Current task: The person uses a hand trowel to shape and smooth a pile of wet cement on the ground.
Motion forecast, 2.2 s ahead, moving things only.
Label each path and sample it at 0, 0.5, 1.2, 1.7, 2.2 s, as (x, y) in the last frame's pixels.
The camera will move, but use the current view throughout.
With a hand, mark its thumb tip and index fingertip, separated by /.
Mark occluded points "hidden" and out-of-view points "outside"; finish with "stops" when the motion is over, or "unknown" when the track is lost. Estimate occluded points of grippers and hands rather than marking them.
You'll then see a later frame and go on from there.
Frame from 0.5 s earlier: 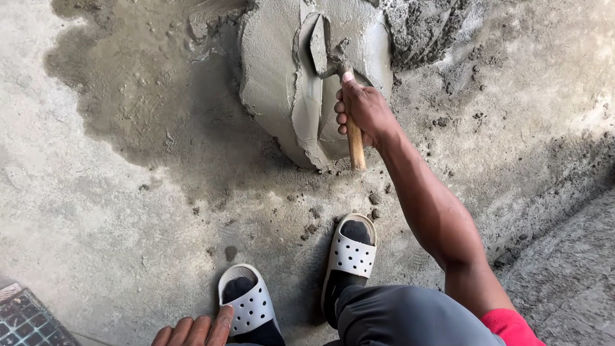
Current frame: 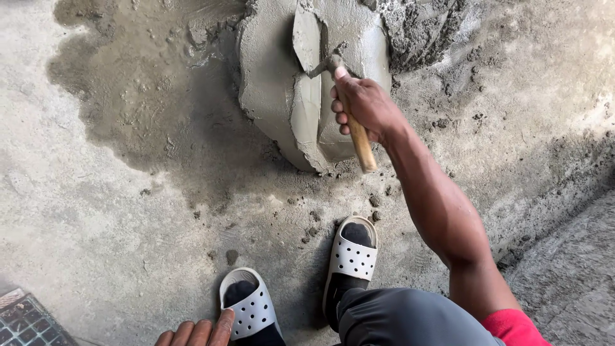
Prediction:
hand trowel with wooden handle: (335, 70) (343, 59) (342, 57) (331, 57) (314, 74)
right hand: (341, 77)/(335, 96) (350, 54)/(345, 77) (348, 60)/(341, 84) (336, 55)/(335, 80) (309, 86)/(320, 109)

